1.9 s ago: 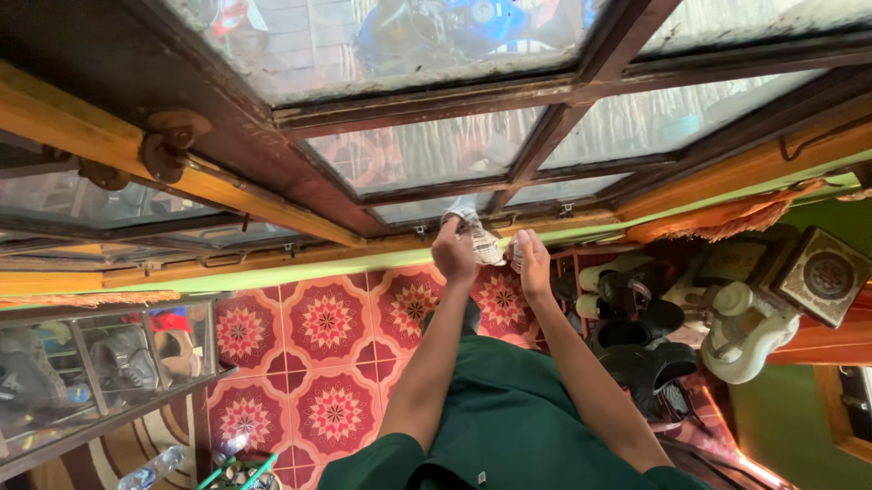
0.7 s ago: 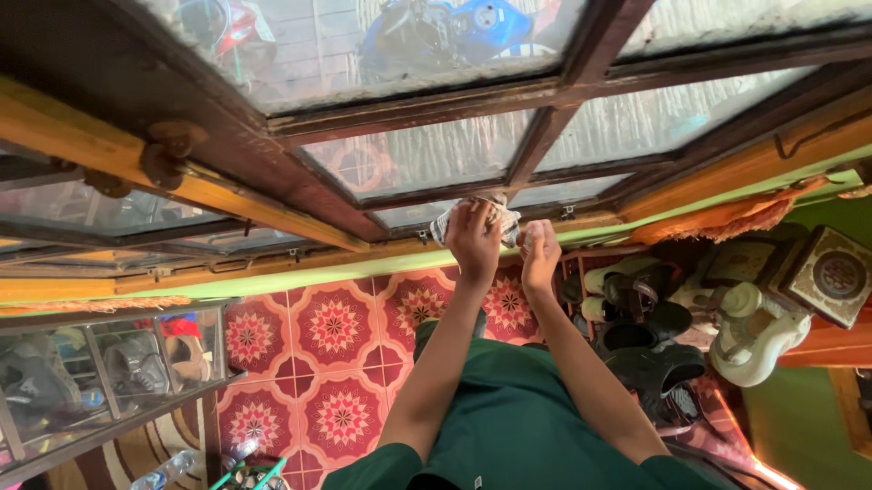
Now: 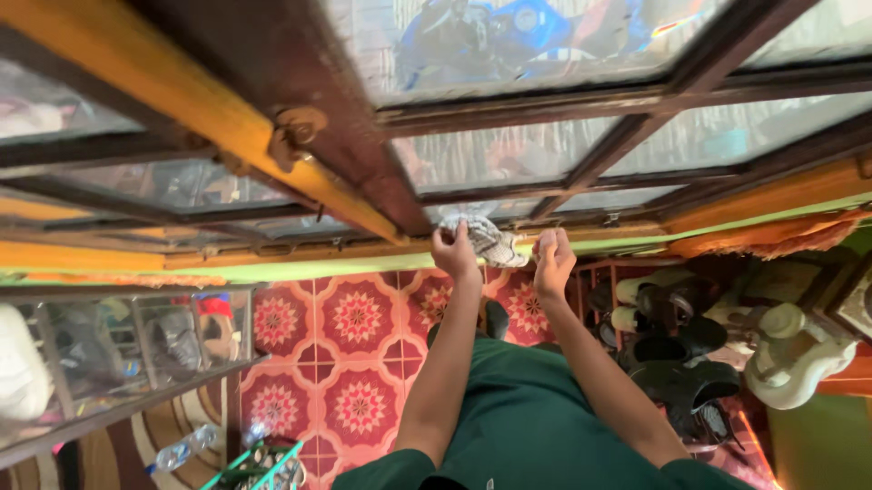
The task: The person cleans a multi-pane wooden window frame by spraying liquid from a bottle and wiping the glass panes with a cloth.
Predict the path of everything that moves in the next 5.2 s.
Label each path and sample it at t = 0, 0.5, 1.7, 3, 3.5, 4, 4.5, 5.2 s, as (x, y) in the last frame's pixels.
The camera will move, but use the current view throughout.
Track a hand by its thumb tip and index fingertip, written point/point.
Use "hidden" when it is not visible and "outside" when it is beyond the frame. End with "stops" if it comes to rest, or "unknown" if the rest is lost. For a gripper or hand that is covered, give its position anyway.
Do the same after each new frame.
white checkered cloth: (485, 240) (459, 222) (483, 228) (578, 225) (587, 246) (626, 246) (671, 209) (675, 210)
small clear spray bottle: (544, 248) (527, 239) (588, 245) (638, 225) (653, 256) (661, 276) (737, 232) (738, 206)
left hand: (461, 219)/(452, 227) (458, 217)/(444, 206) (520, 217)/(513, 207) (579, 218)/(564, 206) (588, 242)/(573, 227) (625, 242)/(614, 231) (654, 182)/(645, 192) (649, 182)/(636, 191)
right hand: (552, 231)/(541, 244) (533, 226)/(521, 240) (596, 225)/(587, 232) (653, 208)/(632, 220) (672, 239)/(647, 250) (681, 259)/(656, 270) (763, 219)/(730, 226) (766, 191)/(729, 199)

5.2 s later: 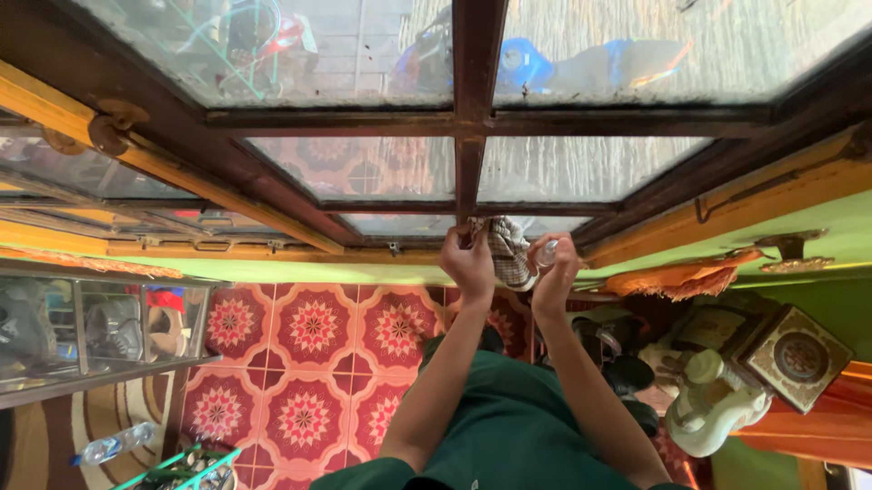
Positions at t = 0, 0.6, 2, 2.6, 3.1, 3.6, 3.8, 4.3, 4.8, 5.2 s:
white checkered cloth: (505, 252) (527, 245) (555, 248) (544, 241) (605, 251) (576, 256) (566, 253) (512, 239) (548, 243) (575, 238)
small clear spray bottle: (548, 253) (583, 261) (598, 281) (598, 277) (651, 294) (625, 289) (614, 287) (566, 260) (590, 269) (618, 278)
left hand: (483, 224)/(474, 231) (500, 217)/(494, 225) (551, 222)/(544, 228) (535, 219)/(527, 223) (597, 219)/(588, 222) (574, 232)/(564, 231) (566, 232)/(556, 233) (485, 217)/(478, 224) (544, 224)/(537, 230) (576, 222)/(570, 226)
right hand: (566, 241)/(544, 246) (608, 250)/(584, 252) (625, 274)/(595, 275) (624, 268)/(593, 272) (684, 290)/(651, 284) (655, 281)/(624, 280) (642, 277)/(613, 276) (584, 250)/(564, 253) (614, 260)/(585, 265) (647, 271)/(619, 269)

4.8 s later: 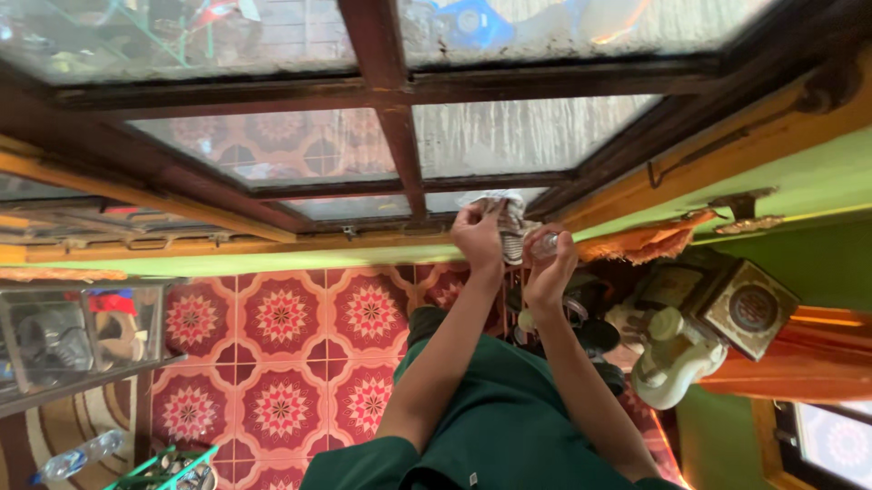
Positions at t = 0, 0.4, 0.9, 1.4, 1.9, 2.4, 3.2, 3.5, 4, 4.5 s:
white checkered cloth: (504, 222) (531, 213) (463, 226) (465, 228) (480, 228) (534, 217) (457, 234) (459, 234) (525, 227) (484, 238)
small clear spray bottle: (546, 245) (575, 251) (522, 248) (528, 246) (531, 242) (580, 249) (523, 248) (527, 249) (577, 263) (524, 250)
left hand: (498, 202)/(492, 209) (530, 197)/(525, 202) (436, 206)/(432, 211) (440, 211)/(435, 218) (470, 209)/(461, 210) (533, 198)/(528, 200) (435, 208)/(431, 215) (442, 210)/(435, 210) (528, 203)/(520, 211) (470, 213)/(462, 221)
right hand: (568, 233)/(541, 241) (602, 242)/(575, 241) (541, 234)/(517, 241) (548, 231)/(525, 238) (553, 230)/(528, 237) (608, 240)/(579, 240) (544, 236)/(520, 244) (549, 238)/(523, 245) (602, 249)/(573, 253) (541, 237)/(517, 246)

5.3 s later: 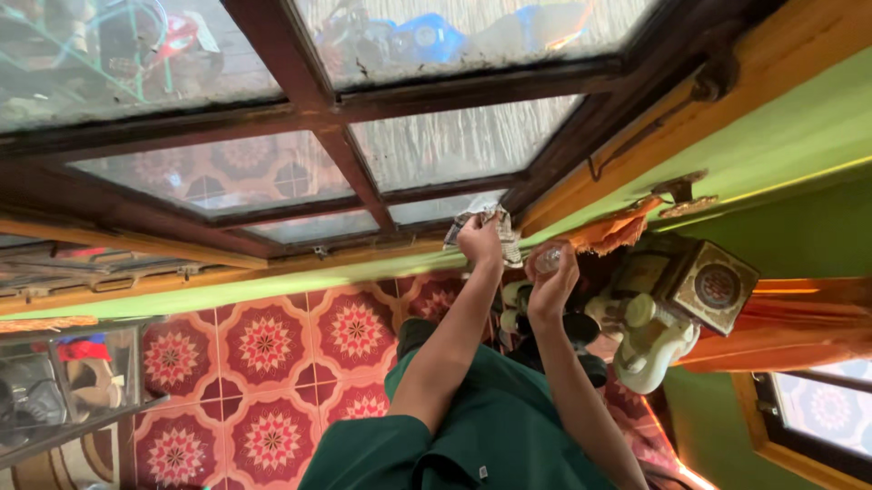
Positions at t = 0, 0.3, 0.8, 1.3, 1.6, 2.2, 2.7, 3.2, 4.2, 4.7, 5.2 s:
white checkered cloth: (493, 230) (499, 232) (461, 237) (431, 245) (462, 245) (484, 250) (400, 274) (314, 358) (326, 271) (323, 250) (322, 231)
small clear spray bottle: (549, 260) (541, 259) (491, 248) (476, 247) (503, 249) (527, 258) (472, 295) (389, 379) (395, 232) (379, 222) (399, 274)
left hand: (495, 211)/(489, 217) (498, 211)/(493, 214) (439, 219)/(434, 217) (404, 226)/(397, 233) (446, 228)/(441, 231) (460, 221)/(454, 222) (382, 268)/(377, 268) (296, 354)/(291, 362) (312, 267)/(305, 272) (312, 247)/(304, 248) (326, 238)/(319, 231)
right hand: (571, 247)/(547, 250) (562, 246)/(538, 250) (508, 232)/(488, 241) (490, 232)/(470, 243) (522, 234)/(500, 240) (549, 241)/(524, 249) (491, 275)/(465, 290) (405, 354)/(383, 387) (403, 207)/(389, 226) (392, 194)/(375, 214) (417, 257)/(395, 267)

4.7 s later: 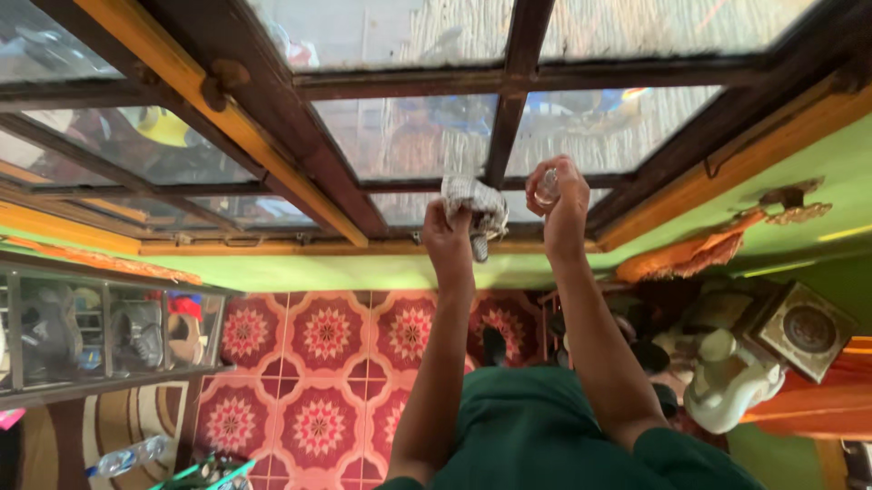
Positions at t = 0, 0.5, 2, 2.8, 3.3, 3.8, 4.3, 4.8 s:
white checkered cloth: (476, 210) (485, 189) (595, 122) (613, 120) (614, 131) (605, 136) (602, 141) (598, 140)
small clear spray bottle: (548, 185) (563, 232) (672, 179) (681, 188) (707, 195) (708, 197) (728, 180) (708, 147)
left hand: (467, 205)/(459, 206) (488, 196)/(482, 190) (611, 129)/(592, 100) (625, 116)/(638, 79) (630, 123)/(660, 85) (643, 120)/(656, 93) (648, 119)/(668, 98) (638, 125)/(662, 101)
right hand: (567, 161)/(544, 177) (588, 217)/(557, 227) (708, 157)/(667, 174) (717, 168)/(676, 183) (749, 178)/(700, 189) (747, 180)/(703, 189) (762, 161)/(716, 171) (738, 114)/(695, 141)

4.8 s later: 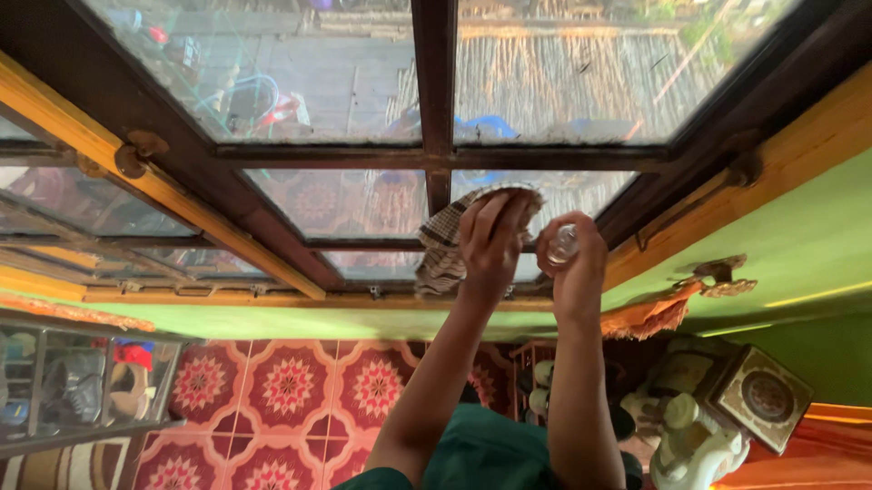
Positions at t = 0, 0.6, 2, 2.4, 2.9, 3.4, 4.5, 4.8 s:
white checkered cloth: (470, 231) (461, 243) (502, 216) (529, 206) (522, 207) (548, 204) (570, 192) (581, 188)
small clear spray bottle: (563, 244) (560, 238) (602, 250) (611, 254) (601, 242) (620, 245) (631, 246) (654, 244)
left hand: (508, 218)/(520, 201) (475, 238)/(479, 223) (525, 209)/(530, 199) (551, 204)/(561, 190) (543, 200)/(552, 187) (586, 207)/(595, 189) (587, 191)/(596, 179) (590, 199)/(613, 171)
right hand: (583, 216)/(553, 237) (581, 212)/(555, 232) (630, 227)/(592, 247) (642, 230)/(602, 248) (627, 218)/(597, 233) (651, 223)/(613, 236) (667, 228)/(624, 235) (691, 227)/(651, 230)

